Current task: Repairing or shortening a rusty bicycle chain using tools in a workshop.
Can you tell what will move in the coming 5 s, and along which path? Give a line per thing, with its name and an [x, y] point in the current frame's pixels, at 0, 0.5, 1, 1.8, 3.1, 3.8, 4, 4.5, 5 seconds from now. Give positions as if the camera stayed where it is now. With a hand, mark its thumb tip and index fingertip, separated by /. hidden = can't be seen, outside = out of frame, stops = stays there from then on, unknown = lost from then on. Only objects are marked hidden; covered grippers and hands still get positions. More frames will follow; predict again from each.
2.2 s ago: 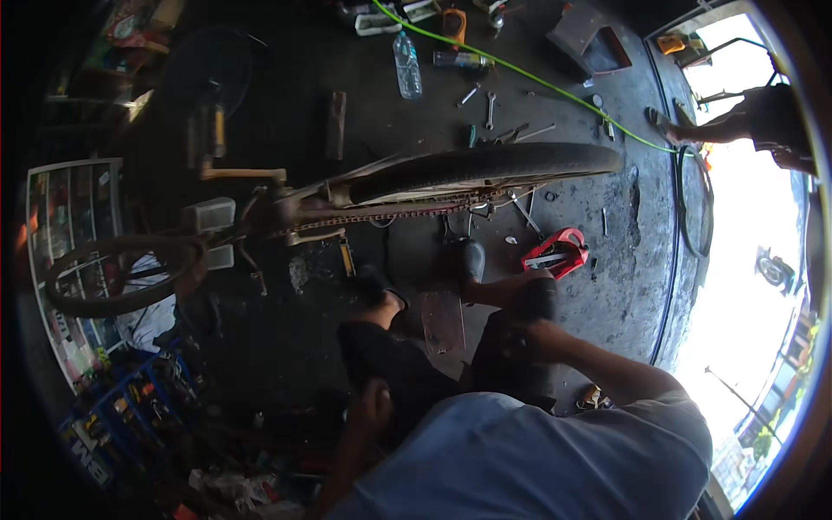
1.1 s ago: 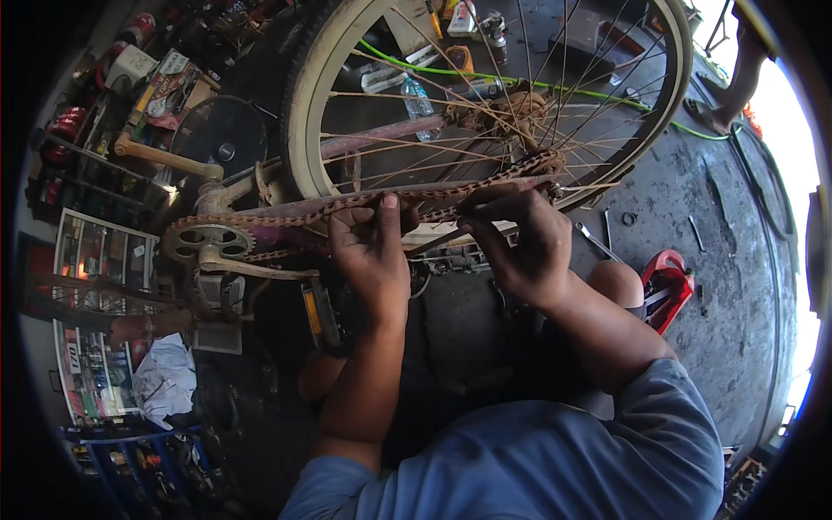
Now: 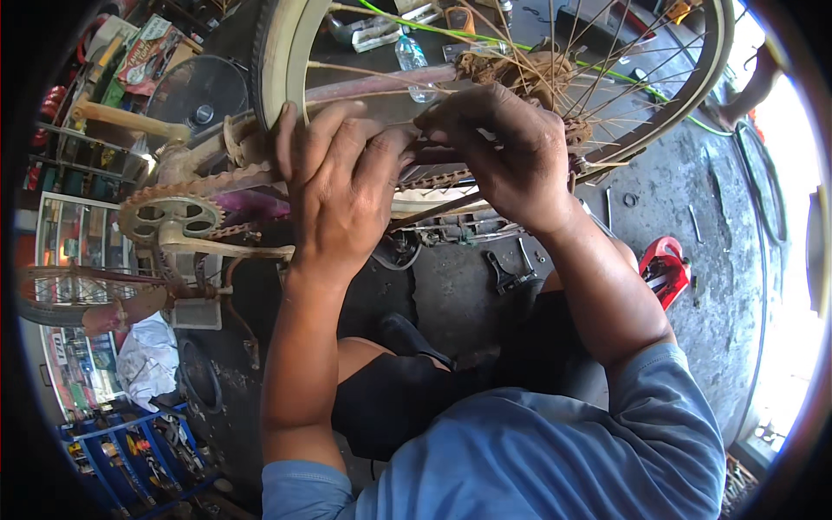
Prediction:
rusty bicycle chain: [410, 146] [400, 141] [410, 138] [437, 133] [424, 146] [423, 137] [418, 138] [426, 137] [431, 141]
large silver offset ring wrench: [598, 222] [598, 222] [598, 222] hidden [590, 222] [489, 167] [460, 161] [473, 152] [486, 164]
left hand: [392, 154]/[400, 137] [395, 148]/[392, 132] [400, 150]/[395, 137] [402, 138]/[397, 124] [400, 147]/[397, 145] [408, 151]/[411, 138] stops
right hand: [445, 130]/[442, 119] [437, 138]/[431, 127] [449, 141]/[432, 131] [534, 115]/[527, 63] [604, 247]/[607, 240] [549, 250]/[546, 201] [508, 238]/[495, 188] [511, 232]/[504, 189] [520, 240]/[512, 196]

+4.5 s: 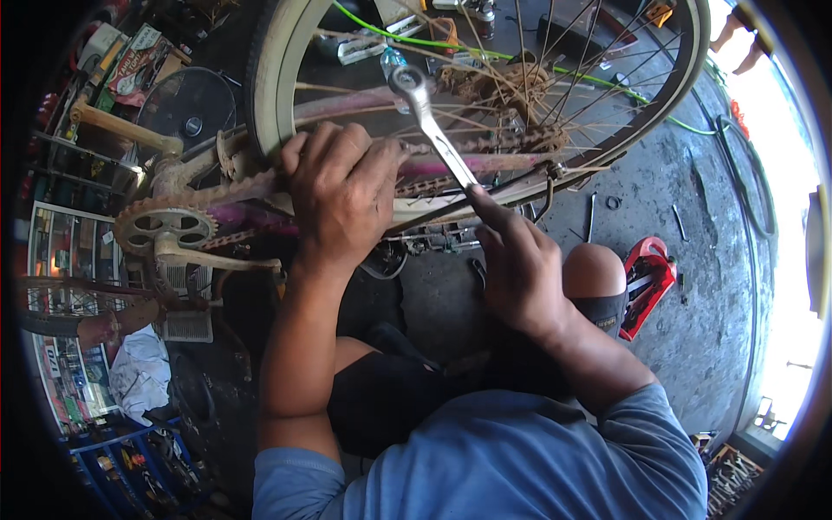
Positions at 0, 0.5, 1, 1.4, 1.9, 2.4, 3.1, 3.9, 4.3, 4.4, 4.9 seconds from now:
rusty bicycle chain: [410, 148] [415, 152] [416, 149] [411, 149] [403, 153] [409, 156] [400, 181] [404, 178] [420, 157] stops
large silver offset ring wrench: [455, 162] [467, 173] [490, 178] [556, 140] [539, 166] [522, 164] [377, 139] [415, 128] [450, 157] [456, 181] [472, 161]
left hand: [392, 159]/[395, 153] [392, 159]/[396, 152] [392, 157]/[394, 152] [394, 153]/[386, 146] [384, 147]/[378, 141] [387, 160]/[390, 150] [372, 179]/[379, 166] [382, 180]/[393, 162] [379, 173]/[397, 156] [379, 179]/[394, 161] [398, 191]/[412, 175]
right hand: [493, 238]/[485, 197] [502, 246]/[493, 204] [495, 248]/[484, 209] [546, 201]/[568, 143] [534, 206]/[526, 171] [515, 203]/[515, 188] [410, 182]/[416, 158] [399, 181]/[407, 150] [449, 197]/[452, 166] [458, 200]/[455, 172] [442, 179]/[438, 150]

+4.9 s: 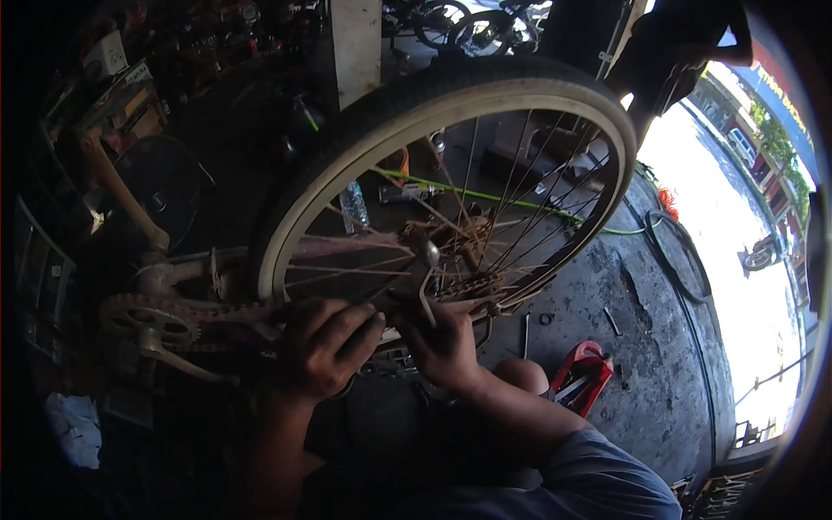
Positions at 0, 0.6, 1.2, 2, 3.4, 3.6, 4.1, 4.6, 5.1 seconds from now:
rusty bicycle chain: [387, 302] [376, 320] [387, 312] [385, 303] [385, 297] [390, 301] [393, 300] [400, 298] [385, 303]
large silver offset ring wrench: [426, 302] [487, 284] [437, 284] [414, 271] [413, 301] [410, 291] [375, 302] [405, 294] [400, 297]
left hand: [368, 330]/[382, 318] [373, 344]/[383, 346] [371, 327]/[380, 310] [375, 313]/[390, 302] [373, 306]/[373, 294] [378, 304]/[378, 295] [351, 312]/[345, 305] [376, 305]/[374, 300] [377, 306]/[374, 300]
right hand: [403, 320]/[401, 295] [413, 322]/[413, 303] [401, 311]/[400, 301] [396, 301]/[398, 303] [433, 341]/[432, 289] [440, 344]/[436, 292] [414, 372]/[411, 304] [438, 366]/[425, 308] [441, 348]/[428, 304]

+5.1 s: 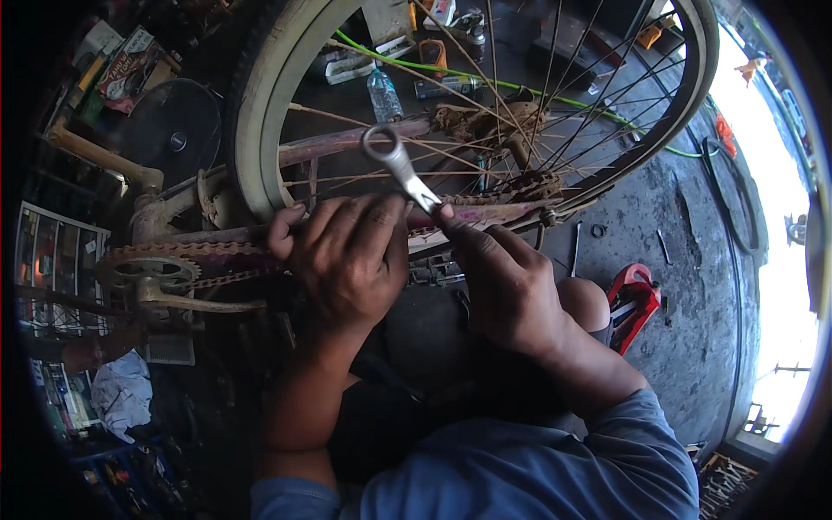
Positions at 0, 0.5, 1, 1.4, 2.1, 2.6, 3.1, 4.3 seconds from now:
rusty bicycle chain: [410, 208] [416, 206] [420, 200] [407, 203] [401, 211] [405, 206] [406, 203] [460, 184]
large silver offset ring wrench: [426, 199] [434, 197] [521, 207] [438, 199] [437, 187] [431, 178] [432, 173] [538, 178]
left hand: [400, 211]/[395, 204] [398, 209]/[405, 199] [396, 200]/[396, 190] [383, 202]/[385, 191] [385, 227]/[384, 215] [395, 224]/[398, 215] [395, 223]/[402, 219] [420, 191]/[425, 175]
right hand: [479, 264]/[461, 209] [476, 261]/[468, 212] [512, 249]/[529, 199] [439, 224]/[438, 187] [424, 218]/[442, 217] [424, 209]/[435, 209] [424, 205]/[430, 206] [564, 193]/[563, 177]

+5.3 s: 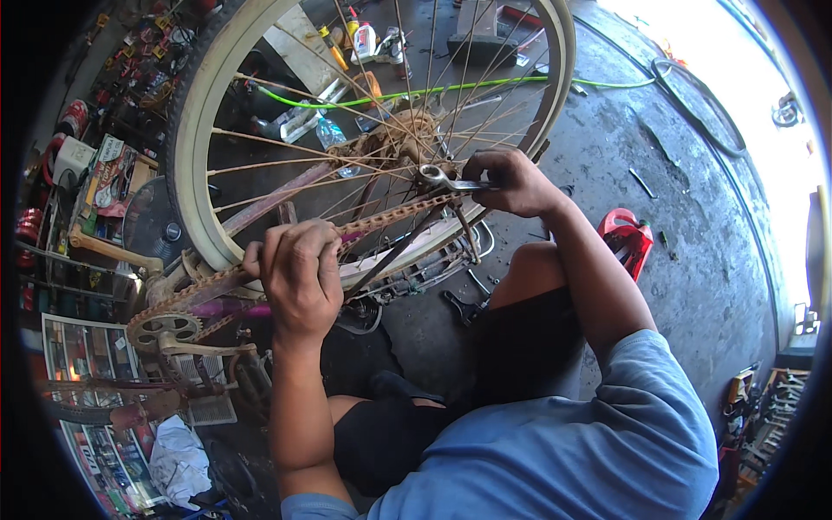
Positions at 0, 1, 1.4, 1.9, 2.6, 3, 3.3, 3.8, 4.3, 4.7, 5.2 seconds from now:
rusty bicycle chain: [364, 225] [327, 234] [330, 235] [333, 237] [331, 232] [333, 233] [341, 230] [338, 229] [250, 273] [211, 287] [221, 281]
large silver offset ring wrench: [468, 185] [323, 221] [324, 217] [320, 221] [324, 212] [326, 212] [330, 212] [337, 212] [354, 216] [368, 198] [398, 207]
left hand: [334, 239]/[331, 229] [313, 232]/[301, 228] [317, 232]/[310, 225] [320, 236]/[315, 228] [318, 234]/[321, 227] [319, 236]/[320, 235] [328, 235]/[331, 230] [324, 241]/[328, 224] [333, 241]/[336, 229] [313, 261]/[307, 251] [137, 337]/[127, 326]
right hand: [480, 194]/[474, 181] [354, 230]/[357, 214] [352, 229]/[352, 213] [355, 233]/[355, 219] [352, 233]/[352, 217] [354, 235]/[353, 217] [354, 233]/[357, 217] [359, 232]/[354, 214] [373, 226]/[364, 211] [377, 217]/[358, 203] [409, 219]/[377, 200]

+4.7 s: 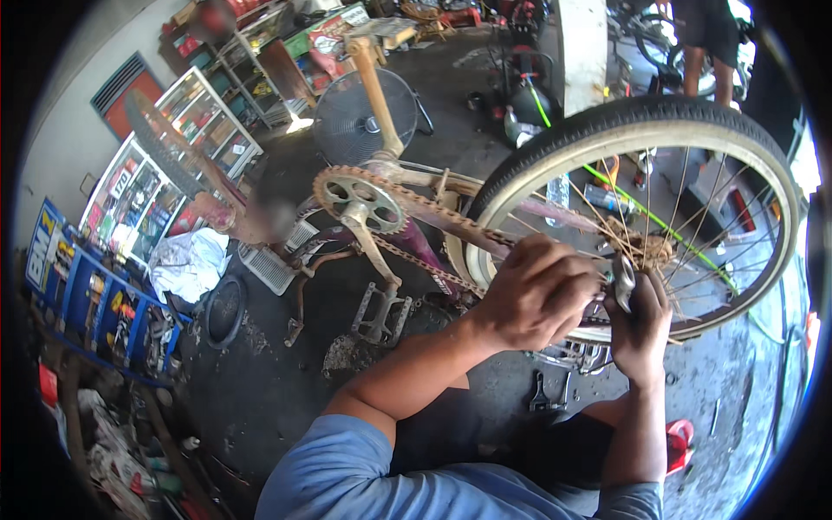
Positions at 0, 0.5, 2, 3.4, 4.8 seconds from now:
rusty bicycle chain: [455, 221] [484, 232] [463, 231] [697, 349] [651, 405]
large silver offset ring wrench: [625, 286] [628, 308] [631, 288] [758, 415] [601, 503]
left hand: [580, 299]/[576, 285] [335, 181]/[330, 161] [350, 229]/[340, 217] [647, 333]/[655, 323] [650, 335]/[670, 330]
right hand: [616, 302]/[618, 284] [625, 320]/[624, 290] [629, 302]/[634, 287] [774, 394]/[776, 388] [628, 491]/[624, 487]

